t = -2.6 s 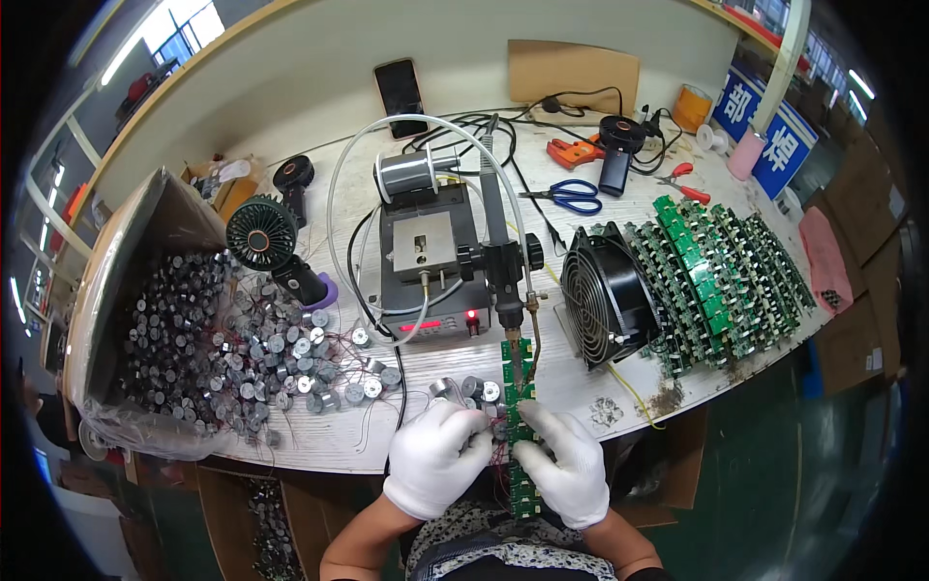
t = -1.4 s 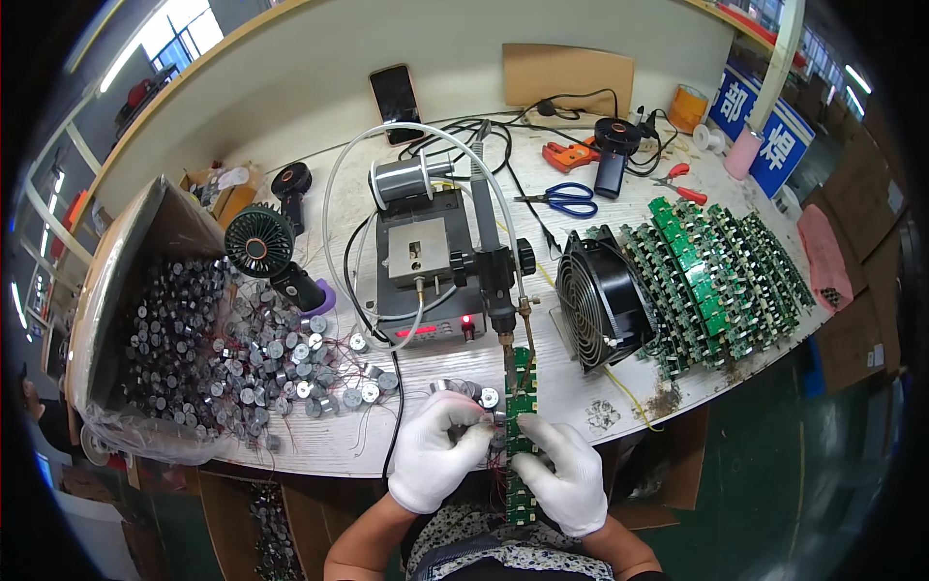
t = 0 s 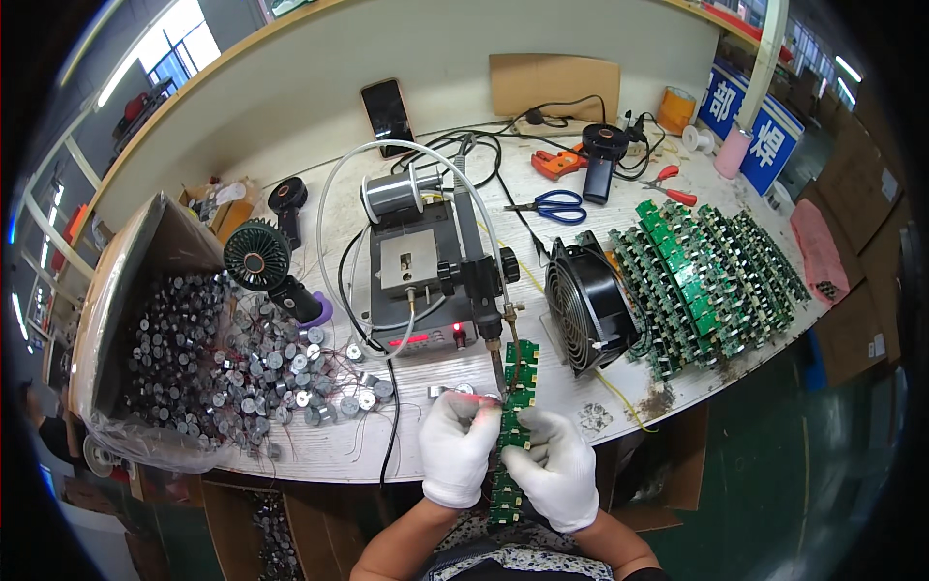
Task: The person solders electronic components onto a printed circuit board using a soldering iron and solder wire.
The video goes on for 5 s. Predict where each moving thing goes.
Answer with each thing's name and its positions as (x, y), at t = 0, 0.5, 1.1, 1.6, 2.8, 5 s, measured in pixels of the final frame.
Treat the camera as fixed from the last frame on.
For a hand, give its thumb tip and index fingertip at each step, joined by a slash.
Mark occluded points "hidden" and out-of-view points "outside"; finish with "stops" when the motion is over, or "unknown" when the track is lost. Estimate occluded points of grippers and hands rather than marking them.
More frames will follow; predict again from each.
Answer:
small silver motor with wires: (383, 389) (383, 389) (383, 389) (383, 389) (383, 389) (448, 442)
left hand: (493, 404)/(486, 407) (495, 409)/(487, 410) (491, 411)/(484, 413) (494, 407)/(484, 407) (442, 420)/(446, 415) (441, 445)/(439, 417)
right hand: (507, 453)/(526, 418) (509, 453)/(526, 418) (508, 456)/(522, 423) (508, 458)/(524, 424) (522, 440)/(526, 416) (511, 454)/(510, 436)

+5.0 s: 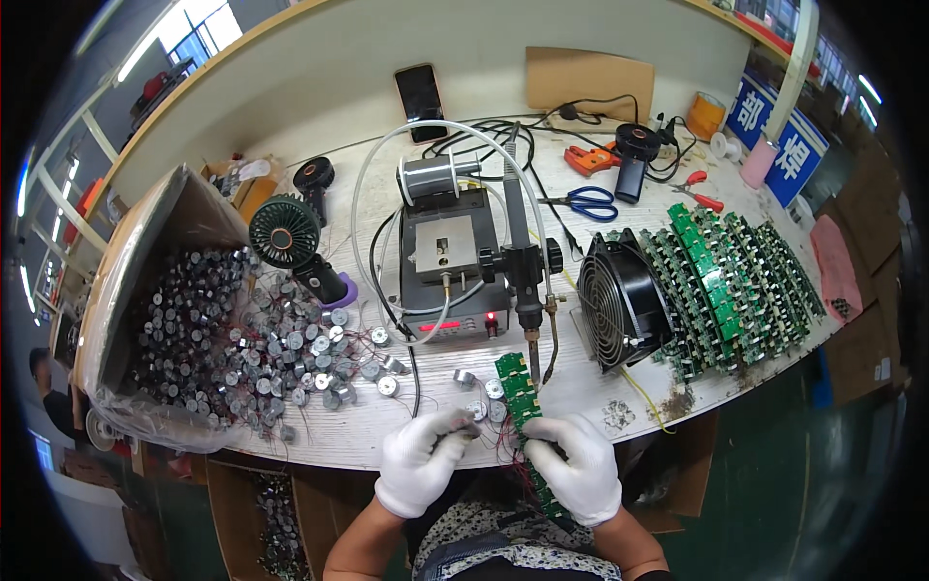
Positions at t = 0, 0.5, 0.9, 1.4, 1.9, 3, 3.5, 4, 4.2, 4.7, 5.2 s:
small silver motor with wires: (470, 431) (462, 418) (457, 422) (451, 428) (505, 439) hidden hidden hidden hidden (504, 446) (508, 439)
left hand: (463, 435)/(462, 406) (489, 441)/(490, 427) (502, 447)/(506, 428) (454, 430)/(452, 423) (498, 430)/(491, 424) (506, 425)/(504, 418) (507, 425)/(503, 422) (510, 430)/(502, 424) (502, 417)/(500, 415) (515, 407)/(512, 413) (519, 395)/(512, 401)
right hand: (533, 447)/(533, 428) (508, 479)/(525, 437) (520, 454)/(526, 440) (527, 455)/(528, 437) (528, 452)/(530, 426) (529, 452)/(530, 423) (532, 453)/(532, 422) (533, 453)/(532, 420) (535, 454)/(544, 417) (533, 458)/(541, 434) (536, 450)/(543, 426)

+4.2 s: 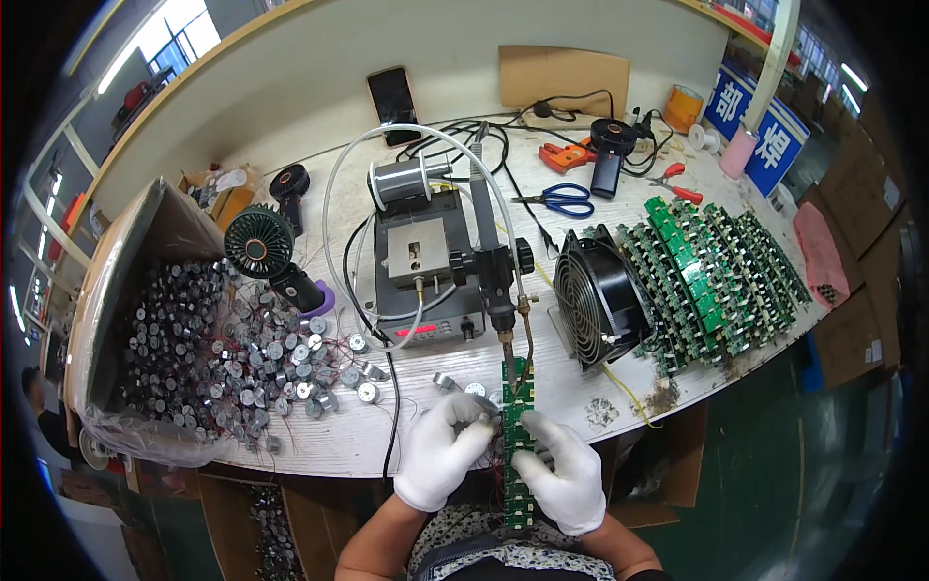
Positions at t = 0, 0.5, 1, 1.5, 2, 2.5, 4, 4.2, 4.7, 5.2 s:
left hand: (484, 420)/(482, 418) (497, 409)/(494, 415) (500, 398)/(493, 404) (503, 399)/(495, 406) (499, 401)/(490, 405) (501, 397)/(495, 401) (500, 400)/(490, 403) (500, 401)/(491, 404) stops

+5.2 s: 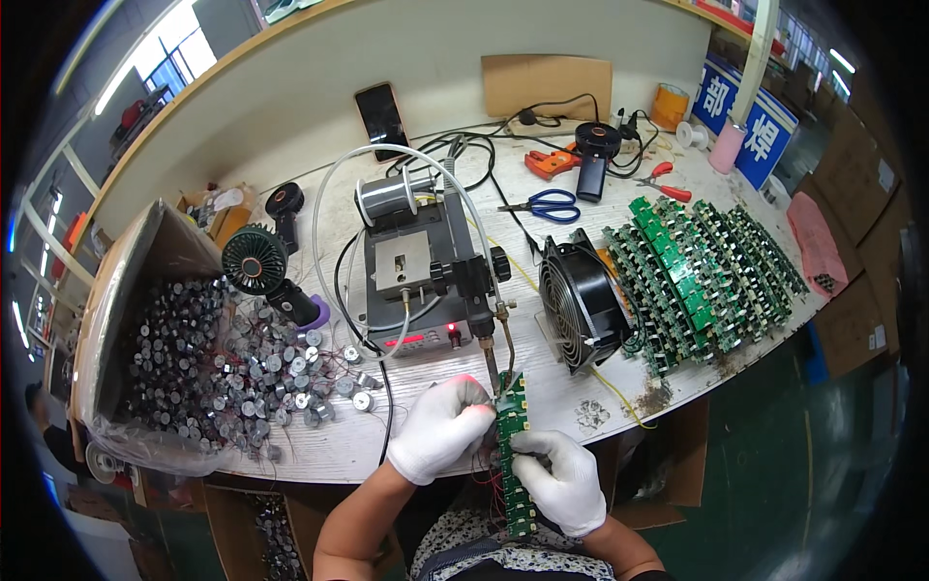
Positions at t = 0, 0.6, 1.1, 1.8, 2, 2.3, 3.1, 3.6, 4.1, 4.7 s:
small silver motor with wires: (363, 401) (363, 401) (363, 401) (363, 401) (363, 401) (363, 401) (369, 413) (477, 466) hidden hidden
left hand: (487, 409)/(483, 416) (488, 406)/(485, 413) (488, 409)/(484, 416) (482, 413)/(481, 415) (475, 416)/(477, 415) (371, 421)/(370, 413) (372, 421)/(365, 402) (491, 474)/(447, 418) (445, 457)/(443, 435) (489, 466)/(493, 452)

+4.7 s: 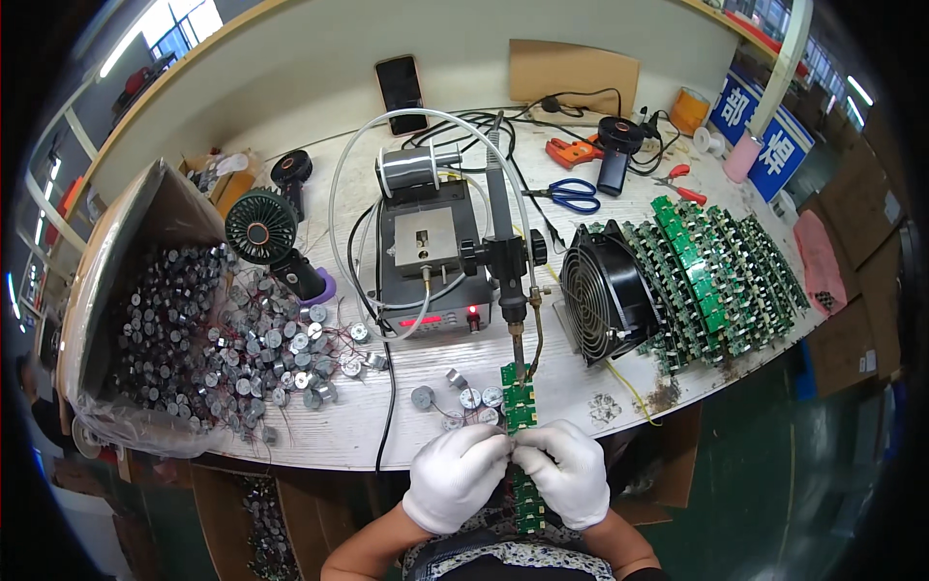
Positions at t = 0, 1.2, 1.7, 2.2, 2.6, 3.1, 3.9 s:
small silver motor with wires: hidden (509, 449) (482, 437) (454, 423) (493, 447) (499, 450) (508, 456)
left hand: (498, 456)/(506, 442) (487, 430)/(482, 431) (497, 434)/(488, 430) (447, 419)/(441, 415) (483, 429)/(479, 422) (503, 440)/(499, 434) (496, 400)/(495, 401)
right hand: (516, 453)/(521, 439) (526, 446)/(527, 420) (519, 453)/(516, 430) (521, 460)/(516, 438) (524, 455)/(521, 429) (522, 455)/(520, 427) (524, 466)/(522, 444)

